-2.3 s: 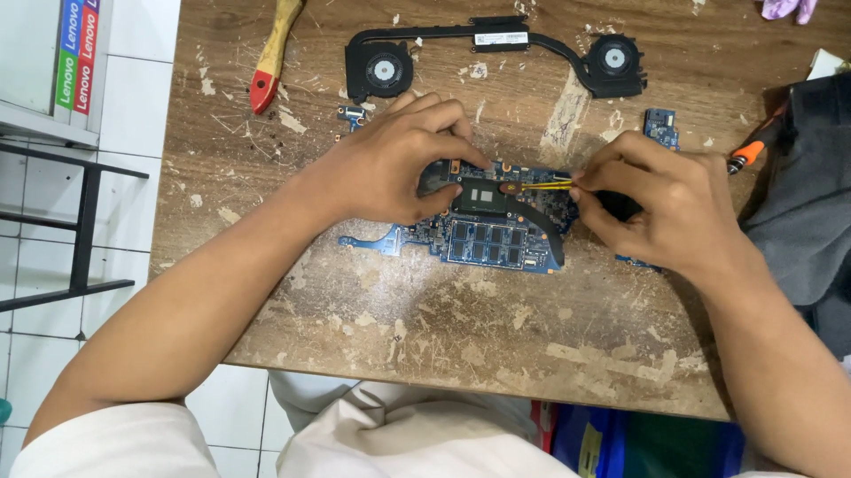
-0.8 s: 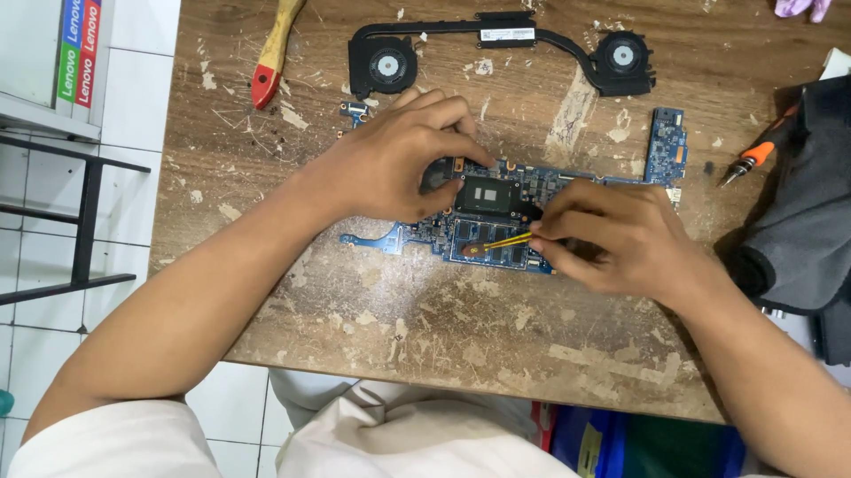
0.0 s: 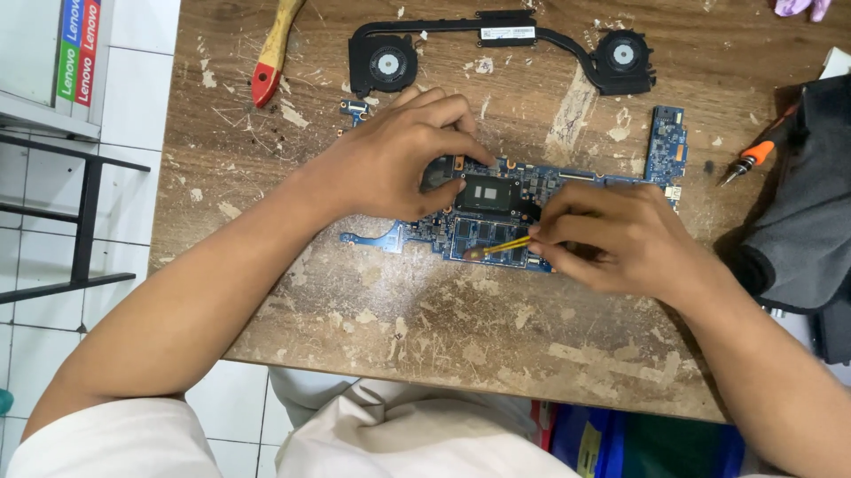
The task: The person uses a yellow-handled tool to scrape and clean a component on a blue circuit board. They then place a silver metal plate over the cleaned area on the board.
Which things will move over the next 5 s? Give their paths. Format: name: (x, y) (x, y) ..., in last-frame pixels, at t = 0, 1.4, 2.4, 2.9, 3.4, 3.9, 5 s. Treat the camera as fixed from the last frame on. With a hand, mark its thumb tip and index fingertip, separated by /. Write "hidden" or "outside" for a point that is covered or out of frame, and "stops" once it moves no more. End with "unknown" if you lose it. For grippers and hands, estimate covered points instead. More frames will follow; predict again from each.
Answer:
yellow and red toothbrush: (521, 242) (583, 204) (576, 258) (566, 268) stops
left hand: (459, 185)/(488, 165) (448, 186)/(489, 164) (465, 214)/(487, 163) (459, 213)/(492, 155) (462, 212)/(478, 183) (463, 216)/(455, 184) (458, 215)/(453, 180)
right hand: (531, 244)/(546, 245) (579, 203)/(595, 192) (569, 209)/(527, 207) (547, 236)/(516, 215) (558, 231)/(510, 215) (558, 233)/(516, 217) (566, 228)/(516, 216)

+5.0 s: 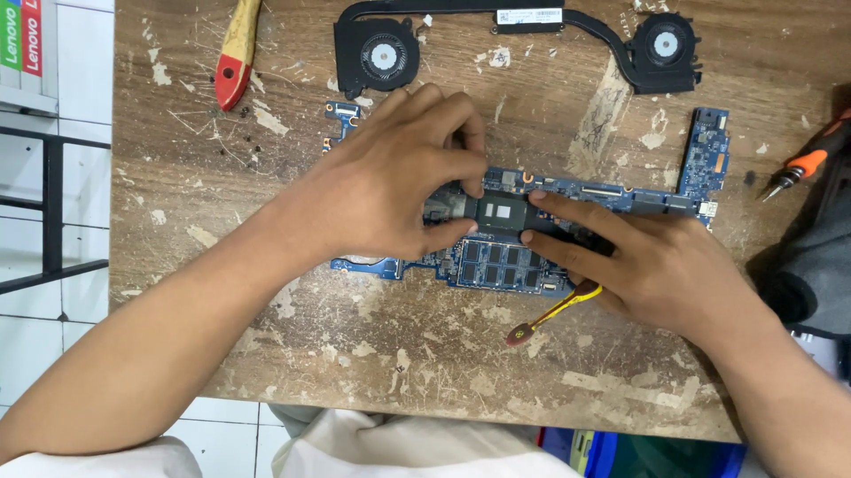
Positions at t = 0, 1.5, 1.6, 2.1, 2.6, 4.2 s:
yellow and red toothbrush: (584, 291) (639, 194) (644, 181) (620, 159) (540, 253) (382, 233)
gray and yellow cloth: (819, 242) (819, 242) (819, 242) (819, 242) (819, 242) (746, 134)
left hand: (468, 236)/(464, 198) (485, 179)/(472, 183) (482, 171)/(473, 176) (483, 173)/(469, 179) (474, 269)/(502, 170) (311, 246)/(310, 243)
right hand: (587, 247)/(533, 235) (644, 173)/(638, 135) (654, 176)/(655, 130) (637, 163)/(638, 158) (544, 257)/(556, 242) (753, 180)/outside

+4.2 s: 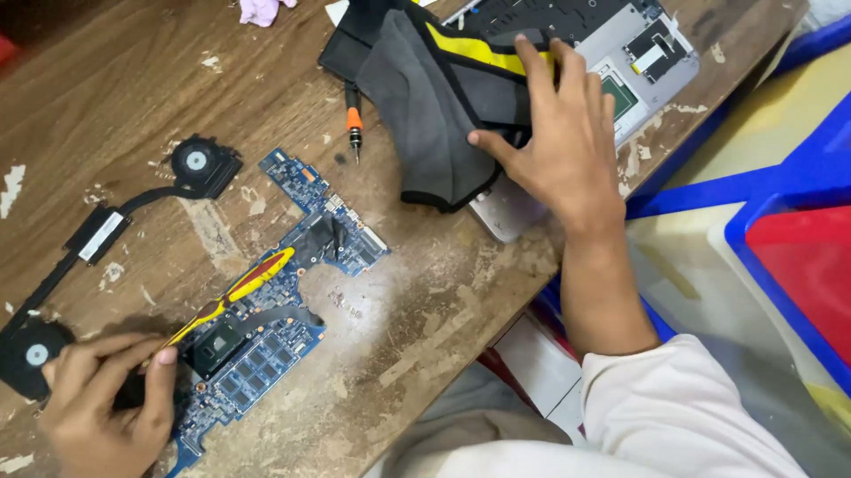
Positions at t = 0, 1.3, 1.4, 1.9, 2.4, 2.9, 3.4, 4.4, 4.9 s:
yellow and red toothbrush: (223, 301) (370, 195) (371, 193) (362, 195) (372, 199) (311, 180) stops
silver metal plate: hidden (653, 106) (653, 106) (634, 110) (638, 135) (592, 169) (377, 226) (374, 239) (374, 227)
gray and yellow cloth: (445, 106) (827, 111) (828, 101) (759, 82) (759, 82) (759, 82) hidden hidden hidden
left hand: (165, 339)/(166, 337) (319, 210)/(316, 207) (314, 206)/(313, 206) (309, 207)/(308, 207) (328, 210)/(322, 214) (282, 195)/(273, 189) (317, 293)/(315, 201) (335, 272)/(291, 230) (292, 256)/(287, 213)
right hand: (465, 135)/(514, 44) outside (808, 93)/outside (661, 124)/(634, 94) (631, 155)/(628, 117) (579, 158)/(578, 157) (344, 215)/(341, 197) (358, 261)/(351, 236) (361, 249)/(355, 221)

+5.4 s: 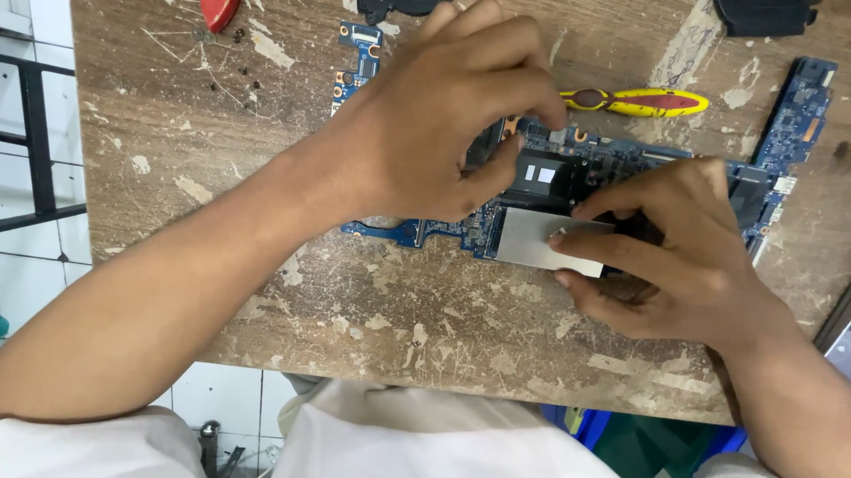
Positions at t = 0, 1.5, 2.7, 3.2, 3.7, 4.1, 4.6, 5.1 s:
silver metal plate: (547, 240) (536, 240) (530, 243) stops
left hand: (511, 131)/(551, 125) (501, 179)/(532, 150) (487, 253)/(497, 192) (484, 259)/(494, 194) (476, 258)/(497, 189) (481, 258)/(495, 190) (485, 244)/(497, 193) (483, 253)/(492, 194)
right hand: (560, 267)/(561, 246) (537, 269)/(542, 243) (544, 263)/(547, 244) (547, 268)/(549, 247) (545, 273)/(549, 247) (544, 263)/(548, 241) stops

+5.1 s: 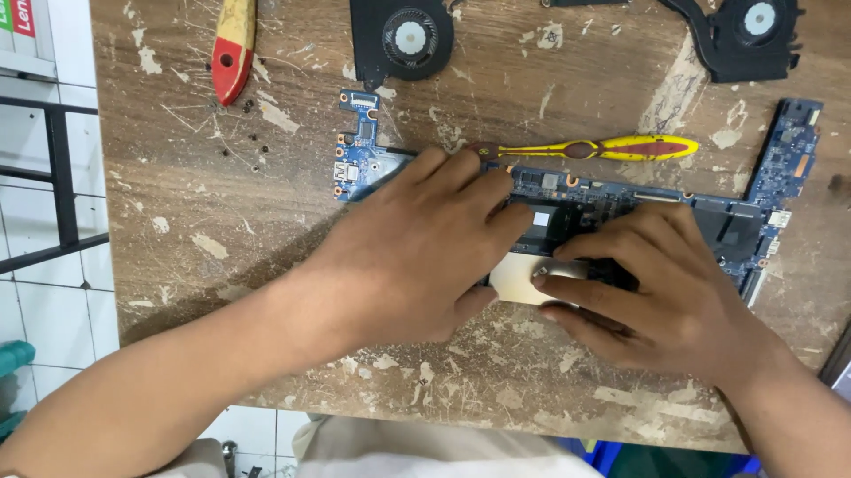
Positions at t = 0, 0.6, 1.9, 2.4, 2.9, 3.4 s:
silver metal plate: (532, 279) (535, 279) (540, 275) (541, 275) (541, 280) (545, 295)
left hand: (485, 294)/(491, 239) (482, 292)/(490, 236) (489, 289)/(469, 257) (476, 261)/(478, 264) (467, 270)/(488, 265) (514, 296)/(549, 272)
right hand: (541, 308)/(545, 283) (560, 301)/(557, 281) (576, 314)/(615, 286) (567, 297)/(592, 293) (575, 296)/(590, 294) (573, 311)/(571, 300)

